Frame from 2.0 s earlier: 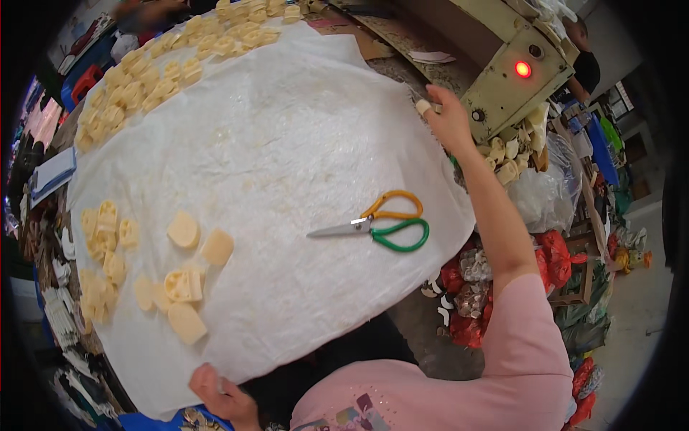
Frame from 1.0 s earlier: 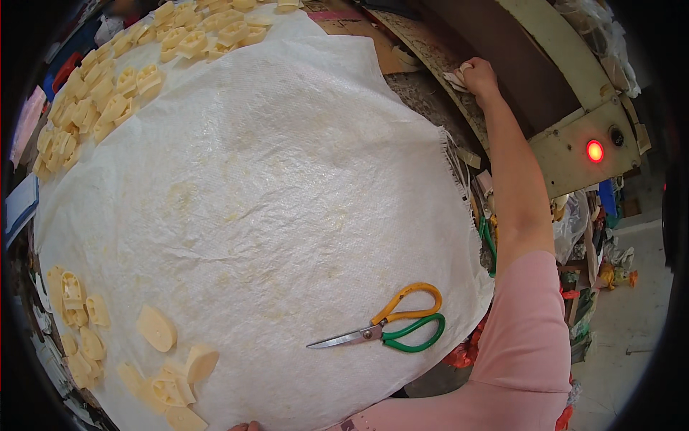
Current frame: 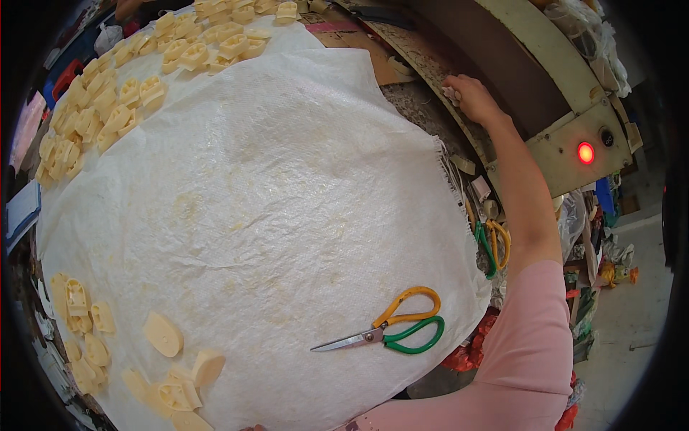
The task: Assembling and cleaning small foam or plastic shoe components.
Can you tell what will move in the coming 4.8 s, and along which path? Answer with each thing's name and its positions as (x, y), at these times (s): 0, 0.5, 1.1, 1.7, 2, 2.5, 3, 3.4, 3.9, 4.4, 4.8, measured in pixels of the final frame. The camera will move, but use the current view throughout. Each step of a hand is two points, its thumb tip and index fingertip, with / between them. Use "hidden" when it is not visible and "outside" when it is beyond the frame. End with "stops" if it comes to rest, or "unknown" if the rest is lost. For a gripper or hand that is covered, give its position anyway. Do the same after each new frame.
stack of white-backed curved strips: (450, 95) (454, 93) (465, 111) outside (238, 427) outside outside outside outside outside outside
left hand: outside/(257, 425) outside/(258, 428) (266, 430)/(261, 423) outside/(222, 425) (244, 426)/(213, 417) outside/(207, 425) outside outside outside stops
right hand: (460, 98)/(445, 86) (467, 91)/(457, 81) (513, 110)/(499, 68) outside (278, 409)/(243, 411) (262, 418)/(244, 419) (273, 425)/(248, 425) outside outside outside (268, 430)/outside

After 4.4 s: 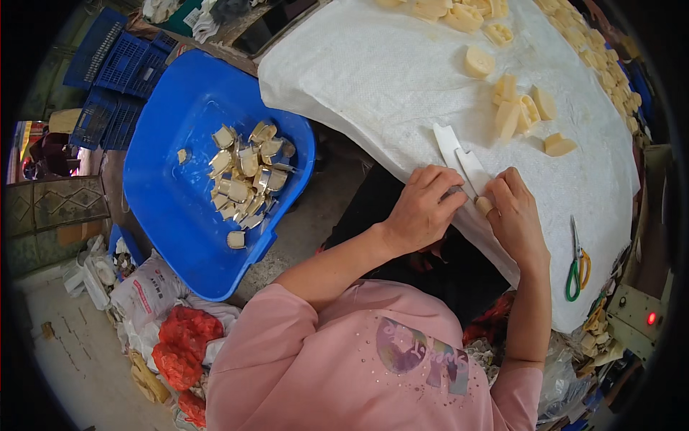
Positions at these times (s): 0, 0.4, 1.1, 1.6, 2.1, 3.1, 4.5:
cream plastic heel block: (559, 144) (559, 144) (559, 144) (559, 144) (559, 144) (548, 143) (579, 232)
stack of white-backed curved strips: (461, 162) (465, 164) (460, 166) (457, 159) (476, 185) (482, 183) (482, 183)
gold strip with white backing: hidden hidden hidden hidden (581, 214) (515, 160) (498, 199)
left hand: (451, 206)/(462, 199) (453, 203)/(465, 197) (444, 201)/(461, 196) (449, 204)/(471, 197) (457, 202)/(475, 195) (517, 177)/(505, 159) (492, 192)/(507, 192)
right hand: (488, 205)/(493, 198) (500, 206)/(494, 198) (490, 203)/(486, 197) (486, 202)/(489, 197) (592, 228)/(592, 219) (547, 154)/(558, 140) (583, 251)/(584, 230)

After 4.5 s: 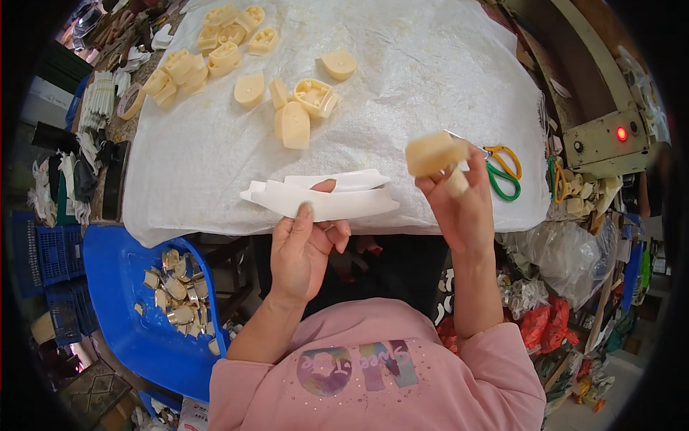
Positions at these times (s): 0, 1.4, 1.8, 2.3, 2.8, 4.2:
cream plastic heel block: (434, 154) (365, 244) (359, 234) (362, 237) (358, 249) (365, 249)
gold strip with white backing: (320, 201) (319, 237) (332, 228) (346, 234) (342, 245) (352, 236)
left hand: (303, 204)/(330, 184) (320, 243)/(344, 213) (315, 236)/(322, 222) (335, 237)/(338, 229) (341, 243)/(355, 222) (344, 246)/(342, 243)
right hand: (456, 167)/(451, 140) (375, 238)/(380, 228) (380, 248)/(369, 239) (384, 255)/(375, 246) (380, 257)/(370, 249) (378, 259)/(374, 245)

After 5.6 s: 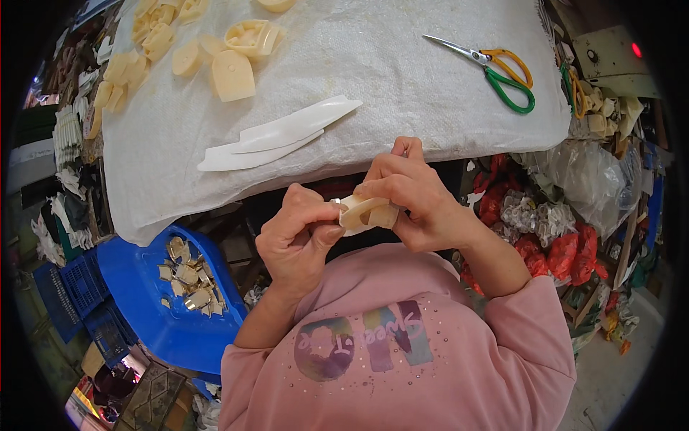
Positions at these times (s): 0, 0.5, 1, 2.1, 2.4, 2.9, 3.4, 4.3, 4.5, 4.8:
cream plastic heel block: (366, 213) (366, 221) (348, 201) (362, 227) (346, 215) (341, 200) (355, 207) (355, 202) (355, 199) (368, 207)
gold strip with white backing: (341, 205) (345, 212) (326, 187) (366, 177) (360, 178) (345, 179) (361, 184) (354, 174) (358, 172) (341, 199)
left hand: (350, 228)/(340, 211) (350, 209)/(335, 221) (352, 221)/(340, 216) (350, 243)/(357, 255) (345, 233)/(342, 241) (345, 218)/(340, 225) (352, 216)/(343, 226) (351, 195)/(341, 188) (354, 192)/(343, 185) (366, 206)/(357, 185)
right hand: (391, 208)/(362, 198) (395, 211)/(362, 209) (368, 211)/(353, 211) (393, 150)/(378, 159) (401, 161)/(380, 161) (384, 194)/(354, 179) (379, 201)/(354, 156) (366, 185)/(359, 173) (362, 190)/(359, 178) (370, 179)/(370, 175)

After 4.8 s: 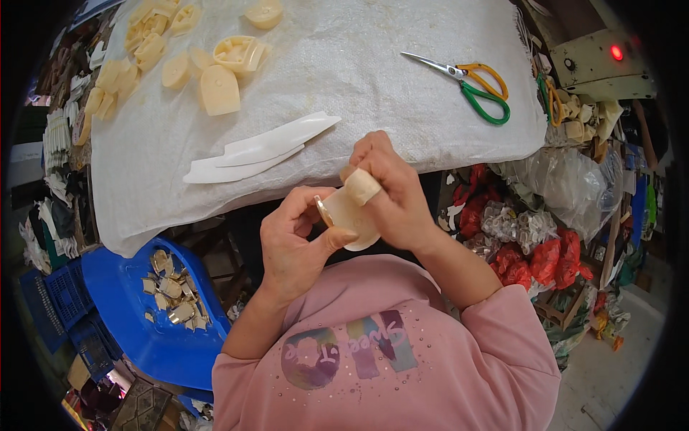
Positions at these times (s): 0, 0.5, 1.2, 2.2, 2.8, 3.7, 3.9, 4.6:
cream plastic heel block: (349, 218) (341, 206) (327, 214) (342, 230) (318, 205) (333, 213) (323, 203) (338, 208)
gold strip with white backing: (323, 210) (325, 198) (322, 185) (329, 210) (313, 178) (315, 193) (303, 179) (333, 182)
left hand: (347, 216)/(338, 197) (337, 210)/(331, 202) (310, 200)/(326, 158) (302, 198)/(319, 153) (281, 184)/(302, 151) (334, 226)/(308, 157) (271, 195)/(302, 146) (333, 224)/(322, 174)
right hand: (350, 190)/(351, 187) (353, 189)/(333, 154) (332, 235)/(346, 166) (329, 206)/(317, 201) (337, 202)/(309, 162) (339, 183)/(319, 180) (362, 157)/(325, 157) (355, 166)/(343, 175)

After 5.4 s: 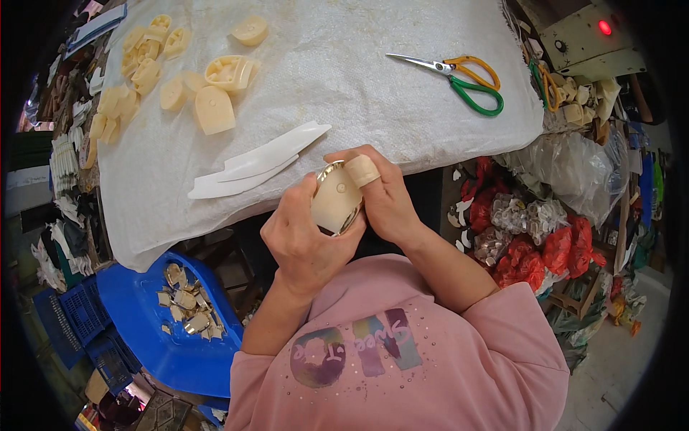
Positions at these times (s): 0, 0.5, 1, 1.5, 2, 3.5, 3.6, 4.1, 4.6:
cream plastic heel block: (337, 198) (332, 197) (346, 198) (360, 200) (356, 215) (321, 201) (320, 200) (331, 208) (330, 183)
gold strip with white backing: (333, 168) (337, 169) (355, 188) (345, 184) (341, 200) (335, 198) (336, 197) (334, 204) (334, 169)
left hand: (350, 199)/(318, 173) (337, 195)/(316, 169) (346, 220)/(343, 185) (333, 229)/(328, 212) (341, 229)/(337, 226) (313, 219)/(307, 216) (312, 219)/(305, 216) (329, 219)/(314, 207) (320, 190)/(325, 183)
right hand: (347, 169)/(330, 162) (336, 194)/(327, 154) (371, 187)/(335, 162) (361, 155)/(345, 166) (343, 180)/(330, 186) (352, 202)/(337, 182) (354, 207)/(339, 184) (341, 213)/(339, 203) (453, 88)/(468, 66)

